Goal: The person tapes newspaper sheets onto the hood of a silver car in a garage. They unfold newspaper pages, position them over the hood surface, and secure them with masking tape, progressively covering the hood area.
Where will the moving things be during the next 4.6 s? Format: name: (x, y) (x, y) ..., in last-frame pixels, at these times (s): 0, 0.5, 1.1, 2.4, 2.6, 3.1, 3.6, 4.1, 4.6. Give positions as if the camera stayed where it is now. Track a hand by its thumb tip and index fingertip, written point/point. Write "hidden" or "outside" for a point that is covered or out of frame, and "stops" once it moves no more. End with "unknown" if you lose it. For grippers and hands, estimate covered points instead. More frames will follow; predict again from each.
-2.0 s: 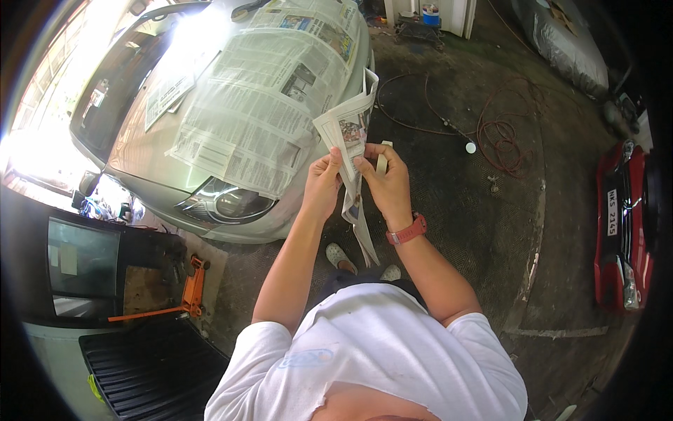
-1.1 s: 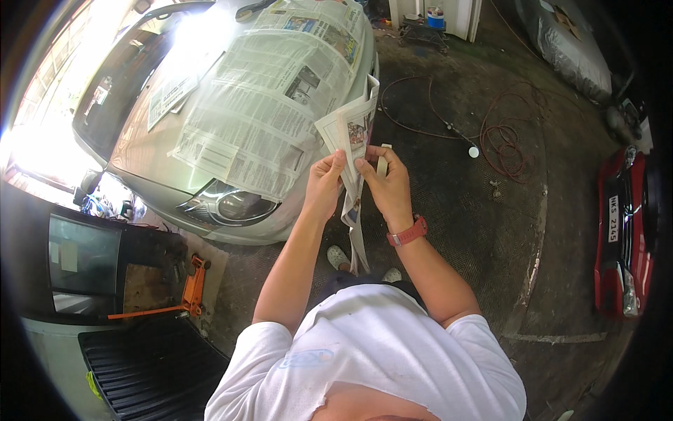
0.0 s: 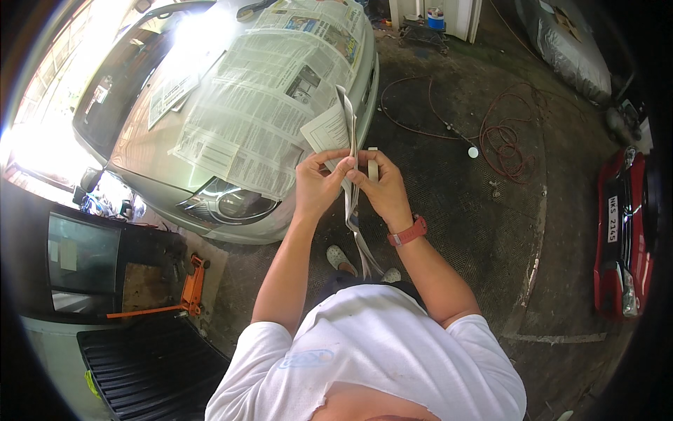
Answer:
large newspaper sheet: (352, 168) (347, 170) (380, 76) (416, 44) (425, 19) (467, 112) (482, 270) (390, 318) (336, 374)
masking tape roll: (372, 165) (368, 165) hidden hidden hidden hidden hidden (440, 312) (339, 346)
smaller newspaper sheet: (329, 135) (324, 137) (339, 136) (187, 81) (182, 79) (182, 79) hidden hidden hidden
left hand: (352, 158)/(348, 152) (339, 156)/(339, 156) (250, 139)/(268, 132) (146, 114)/(150, 112) (145, 111)/(141, 109) (361, 173)/(342, 104) (426, 281)/(429, 244) (374, 312)/(369, 304) (316, 379)/(311, 371)
right hand: (347, 172)/(355, 157) (351, 169)/(354, 161) (395, 6)/(378, 15) unknown

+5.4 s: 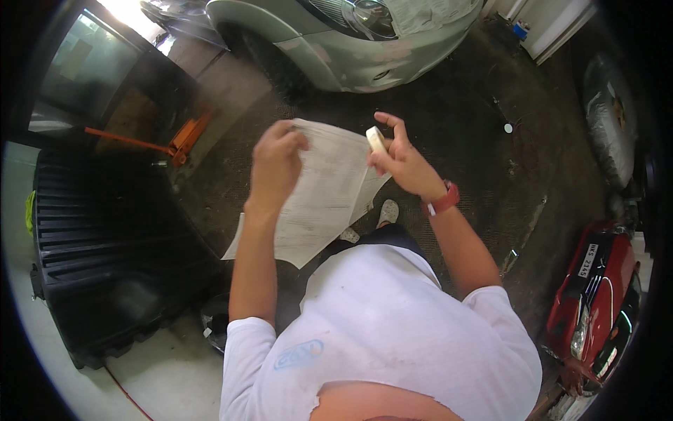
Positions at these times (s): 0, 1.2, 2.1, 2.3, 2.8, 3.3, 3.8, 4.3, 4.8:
large newspaper sheet: (321, 195) (286, 213) (267, 208) (267, 209) (276, 196) (273, 181) (248, 150) (191, 137) (175, 124)
masking tape roll: (377, 145) (287, 165) (349, 146) (342, 143) (328, 129) (326, 112) hidden hidden hidden
left hand: (290, 143)/(301, 140) (272, 183)/(270, 169) (184, 194)/(190, 200) (182, 197)/(187, 204) (180, 189)/(186, 197) (146, 197)/(152, 203) (245, 94)/(241, 82) (182, 96)/(182, 94) (170, 93)/(170, 90)
right hand: (373, 157)/(378, 118) (270, 173)/(289, 166) (348, 151)/(333, 132) (341, 147)/(323, 130) (326, 131)/(309, 127) (323, 116)/(330, 123) (254, 81)/(258, 79) (229, 54)/(219, 40) (219, 56)/(230, 57)

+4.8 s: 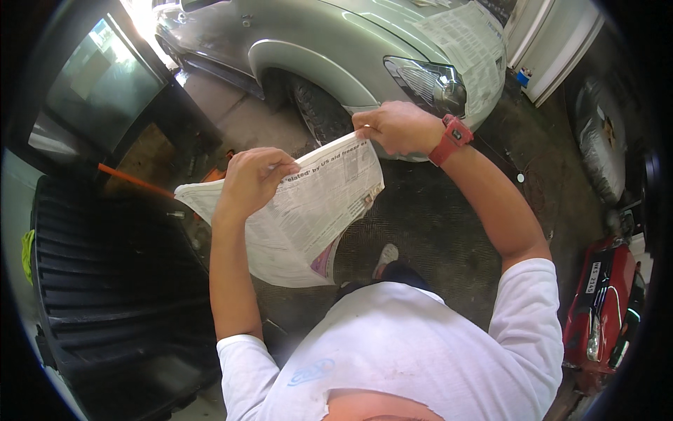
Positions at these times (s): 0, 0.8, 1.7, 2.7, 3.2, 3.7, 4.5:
large newspaper sheet: (300, 210) (357, 166) (316, 131) (328, 60) (421, 73) (423, 83) (435, 89)
masking tape roll: hidden hidden (347, 83) (408, 81) (403, 126) (389, 128) (387, 129)
left hand: (295, 169)/(292, 164) (323, 138)/(320, 135) (289, 105)/(297, 74) outside (494, 77)/(496, 79) (470, 102)/(474, 103) (469, 102)/(473, 102)
right hand: (361, 134)/(371, 138) (411, 129)/(411, 130) (326, 99)/(329, 101) (379, 74)/(381, 81) (403, 107)/(399, 109) (391, 107)/(386, 109) (390, 112)/(382, 112)

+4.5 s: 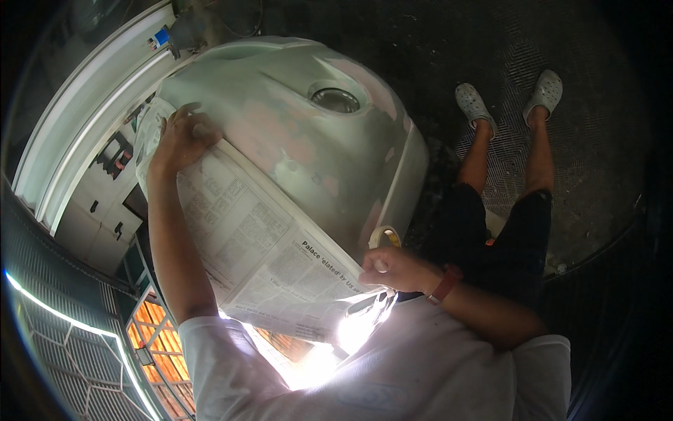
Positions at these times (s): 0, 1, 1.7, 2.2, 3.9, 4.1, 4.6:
large newspaper sheet: (263, 247) (263, 252) (257, 255) (249, 245) (238, 238) (233, 232) (259, 224)
masking tape roll: (385, 243) (379, 244) (368, 251) (366, 252) (358, 250) (360, 257) (488, 204)
left hand: (216, 136)/(209, 127) (214, 142)/(213, 131) (290, 233)/(291, 208) (294, 239)/(294, 215) (318, 269)/(311, 255) (323, 280)/(314, 263) (359, 290)/(340, 262)
right hand: (358, 279)/(366, 277) (353, 277)/(364, 277) (340, 273)/(345, 270) (340, 277)/(338, 255) (337, 283)/(316, 267) (342, 289)/(320, 273) (455, 239)/(448, 204)

